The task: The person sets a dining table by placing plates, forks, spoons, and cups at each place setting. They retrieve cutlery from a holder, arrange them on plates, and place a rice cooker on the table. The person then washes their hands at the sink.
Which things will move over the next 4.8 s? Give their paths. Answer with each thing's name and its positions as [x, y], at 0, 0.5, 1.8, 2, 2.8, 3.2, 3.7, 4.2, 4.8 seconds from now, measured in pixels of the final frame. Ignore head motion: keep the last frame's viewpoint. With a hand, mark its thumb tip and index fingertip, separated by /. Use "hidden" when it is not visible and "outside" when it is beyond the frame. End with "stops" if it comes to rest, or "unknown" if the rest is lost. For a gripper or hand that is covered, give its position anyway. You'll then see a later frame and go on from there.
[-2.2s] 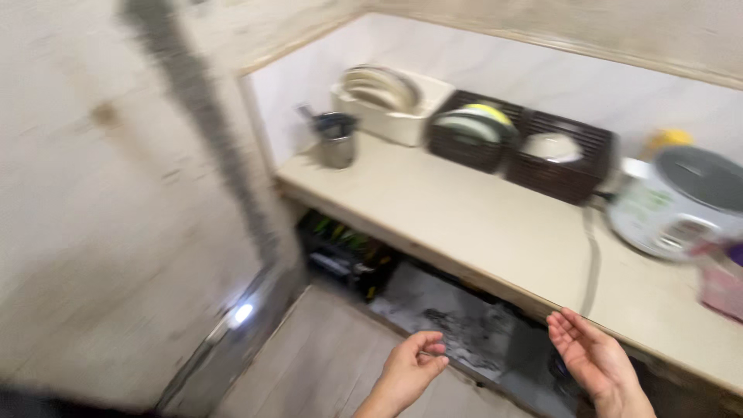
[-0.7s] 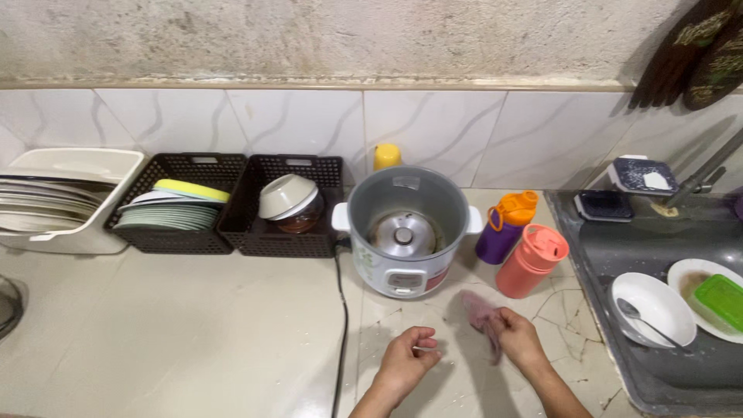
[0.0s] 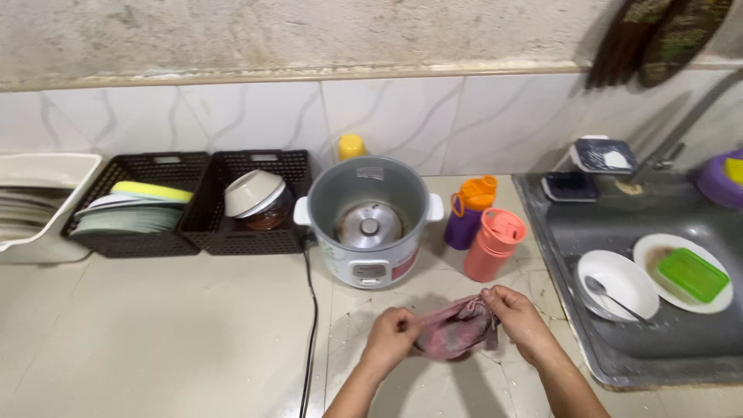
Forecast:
pink dishcloth: [455, 330] [481, 365] outside outside outside outside [723, 221] [704, 234] [709, 221]
yellow sponge: [734, 170] [734, 170] [734, 170] [734, 170] [734, 170] outside outside outside outside
small white soap bar: [615, 159] [615, 159] [615, 159] [615, 159] [615, 159] [615, 159] [615, 159] [615, 159] [641, 153]
metal faucet handle: [671, 157] [671, 157] hidden hidden outside outside stops
left hand: [419, 325]/[417, 325] [524, 319]/[524, 318] outside outside [698, 206]/[694, 199] [678, 192]/[697, 192] [660, 220]/[673, 211] [634, 218]/[651, 222] [644, 218]/[667, 213]
right hand: [485, 293]/[482, 306] [503, 349]/[502, 330] outside outside [673, 178]/[662, 174] [720, 181]/[723, 168] [726, 177]/[727, 166] [656, 205]/[647, 206] [638, 159]/[633, 154]

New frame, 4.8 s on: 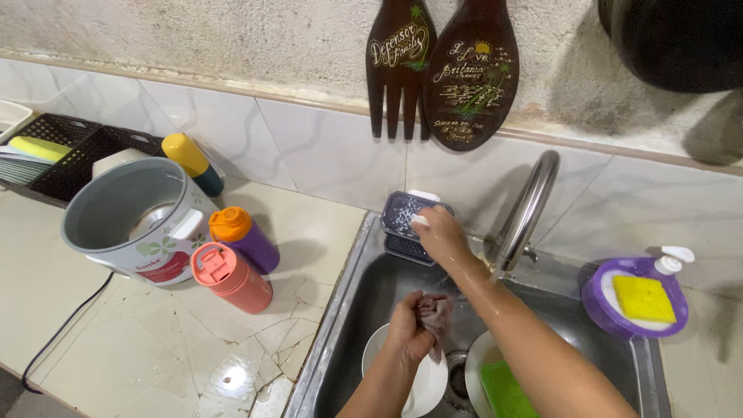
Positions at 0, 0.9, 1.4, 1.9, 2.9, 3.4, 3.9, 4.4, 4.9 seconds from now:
pink dishcloth: [433, 316] hidden hidden [459, 337] [437, 317] [426, 306] [431, 305] [436, 305] [445, 296]
small white soap bar: [419, 219] hidden hidden [437, 230] [398, 214] stops
left hand: [418, 290]/[439, 293] [422, 272]/[442, 280] [426, 273]/[450, 280] [440, 302]/[441, 297] [436, 269]/[447, 273] [416, 255]/[427, 264] [432, 266]/[440, 267] [426, 252]/[448, 263] [435, 254]/[442, 269]
right hand: [415, 225]/[420, 218] [424, 295]/[424, 281] [430, 304]/[436, 280] [445, 215]/[439, 216] [434, 266]/[432, 274] [435, 269]/[437, 288] [405, 273]/[421, 290] [438, 244]/[437, 254] [459, 281]/[434, 285]

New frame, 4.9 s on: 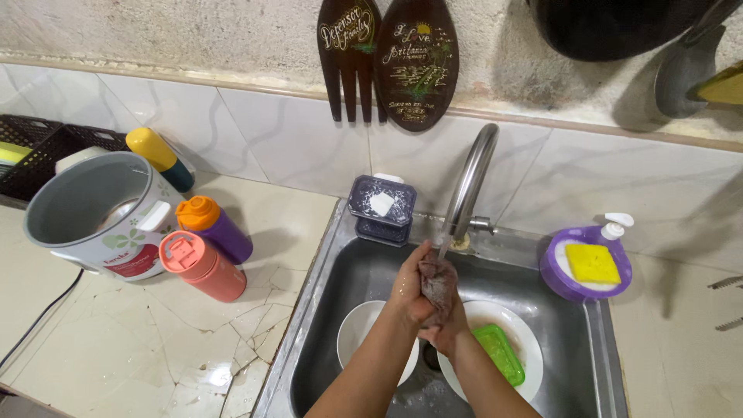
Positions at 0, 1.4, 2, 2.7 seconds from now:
pink dishcloth: [437, 288] [414, 280] [419, 285] [424, 291]
left hand: [425, 246]/[433, 261] [401, 258]/[416, 263] [406, 256]/[426, 254] [409, 257]/[429, 259]
right hand: [451, 273]/[425, 277] [426, 262]/[445, 261] [382, 293]/[399, 294] [423, 252]/[438, 260]

